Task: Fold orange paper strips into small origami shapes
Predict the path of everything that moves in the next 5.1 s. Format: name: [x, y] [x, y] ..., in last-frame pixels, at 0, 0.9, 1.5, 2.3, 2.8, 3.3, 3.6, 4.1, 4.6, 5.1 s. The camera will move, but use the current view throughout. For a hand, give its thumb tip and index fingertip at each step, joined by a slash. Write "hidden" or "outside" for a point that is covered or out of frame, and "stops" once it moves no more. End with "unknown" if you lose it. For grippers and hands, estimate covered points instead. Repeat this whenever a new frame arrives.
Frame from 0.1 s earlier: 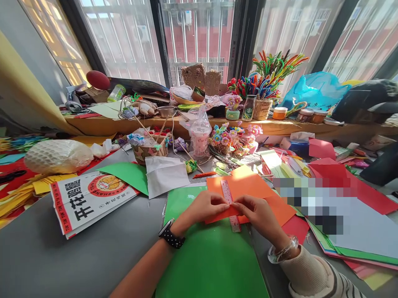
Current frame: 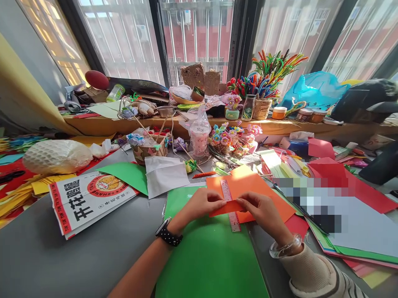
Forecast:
small orange paper strip: [228, 208] [230, 203] [221, 196] [229, 207] [230, 201] [230, 203] [229, 206] [229, 203] [231, 200] [228, 198]
left hand: [226, 203]/[225, 210] [227, 201]/[228, 205] [214, 194]/[215, 198] [224, 203]/[223, 209] [219, 197]/[220, 204] [225, 201]/[228, 202] [225, 204]/[227, 206] [223, 201]/[225, 205] [216, 190]/[219, 191] [220, 197]/[221, 202]
right hand: [238, 199]/[237, 205] [237, 200]/[235, 204] [250, 191]/[247, 193] [236, 203]/[234, 206] [241, 198]/[238, 201] [238, 200]/[236, 203] [236, 203]/[232, 206] [240, 200]/[236, 199] [241, 198]/[238, 203] [247, 191]/[244, 193]

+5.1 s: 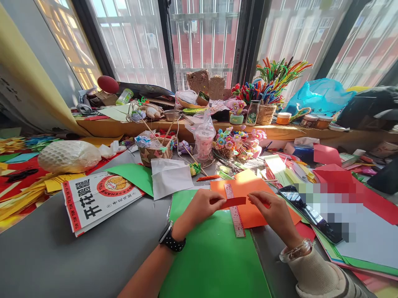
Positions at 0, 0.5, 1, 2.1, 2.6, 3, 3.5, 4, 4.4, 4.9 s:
small orange paper strip: [233, 202] [234, 203] [235, 208] [241, 195] [232, 210] [237, 219] [240, 221] [238, 224] [237, 224] [234, 224]
left hand: [225, 200]/[225, 206] [223, 198]/[223, 206] [231, 205]/[233, 207] [217, 190]/[219, 191] [233, 207]/[236, 201] [243, 221]/[244, 215] [237, 213]/[242, 208] [236, 205]/[239, 210] [234, 202]/[237, 207] [234, 200]/[235, 206]
right hand: [252, 195]/[249, 198] [244, 201]/[242, 205] [240, 205]/[239, 208] [251, 196]/[248, 202] [242, 201]/[237, 202] [240, 206]/[234, 202] [243, 203]/[238, 201] [243, 204]/[240, 201] [244, 206]/[239, 201] [244, 207]/[238, 203]

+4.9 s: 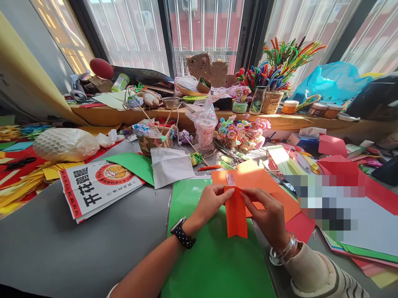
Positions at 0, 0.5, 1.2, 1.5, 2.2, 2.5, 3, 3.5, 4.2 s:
small orange paper strip: [236, 213] [239, 215] [238, 216] [237, 216] [235, 219] [230, 222] [226, 222] [229, 216] [229, 214]
left hand: [236, 189]/[237, 196] [235, 189]/[235, 200] [234, 188]/[234, 198] [234, 189]/[236, 196] [237, 192]/[239, 202] [238, 195]/[238, 193] [237, 197]/[227, 178] [239, 197]/[225, 177] [239, 200]/[229, 180]
right hand: [246, 196]/[240, 193] [245, 202]/[237, 191] [244, 201]/[235, 195] [242, 200]/[233, 195] [241, 197]/[240, 201] [239, 200]/[236, 203] [237, 202]/[236, 207] [240, 199]/[238, 203] [240, 199]/[240, 203]

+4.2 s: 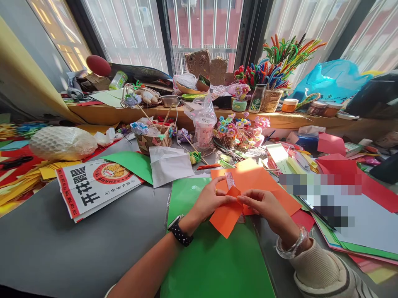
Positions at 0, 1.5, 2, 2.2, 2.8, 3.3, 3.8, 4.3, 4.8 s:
right hand: [239, 197]/[239, 202] [244, 189]/[244, 201] [240, 194]/[238, 199] [241, 194]/[237, 198] [241, 198]/[234, 192] [238, 196]/[235, 201] [240, 200]/[236, 202] [240, 200]/[238, 205] [244, 198]/[240, 199]

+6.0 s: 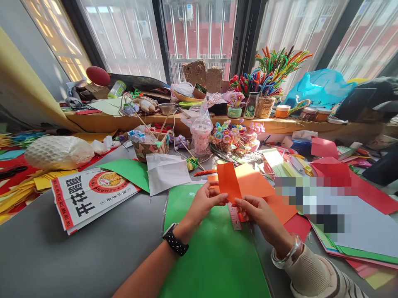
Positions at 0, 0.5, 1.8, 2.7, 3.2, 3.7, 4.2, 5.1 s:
small orange paper strip: [229, 184] [228, 185] [233, 187] [229, 186] [230, 187] [231, 189] [229, 187] [221, 187]
left hand: [230, 195]/[223, 184] [230, 194]/[221, 183] [235, 204]/[226, 187] [237, 209]/[229, 188] [237, 207]/[229, 190] [238, 210]/[227, 191] [237, 211]/[228, 191] [230, 195]/[220, 180]
right hand: [237, 200]/[238, 210] [243, 201]/[236, 188] [237, 200]/[236, 204] [235, 201]/[236, 208] [235, 200]/[236, 208] [237, 198]/[242, 211] [236, 199]/[236, 210] [233, 204]/[231, 209]

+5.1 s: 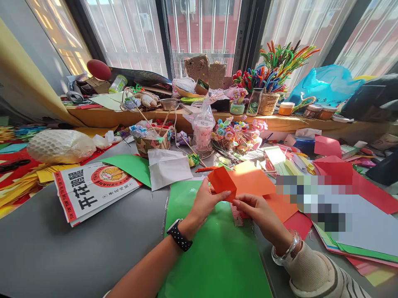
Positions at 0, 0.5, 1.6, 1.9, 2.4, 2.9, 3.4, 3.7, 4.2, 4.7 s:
small orange paper strip: [223, 184] [223, 183] [240, 181] [242, 184] [241, 184] [239, 183] [245, 186] [236, 196] [234, 211] [235, 211]
left hand: [232, 191]/[222, 176] [232, 191]/[222, 176] [237, 200]/[227, 185] [237, 205]/[228, 188] [237, 204]/[228, 190] [236, 202]/[226, 188] [239, 206]/[229, 190] [235, 194]/[228, 181] [236, 199]/[236, 194] [232, 190]/[231, 200]
right hand: [234, 200]/[233, 205] [234, 199]/[232, 205] [238, 198]/[239, 204] [238, 203]/[235, 206] [245, 198]/[244, 204] [242, 197]/[238, 197] [239, 197]/[241, 206] [233, 209]/[236, 216] [240, 193]/[239, 193] [242, 198]/[233, 193]

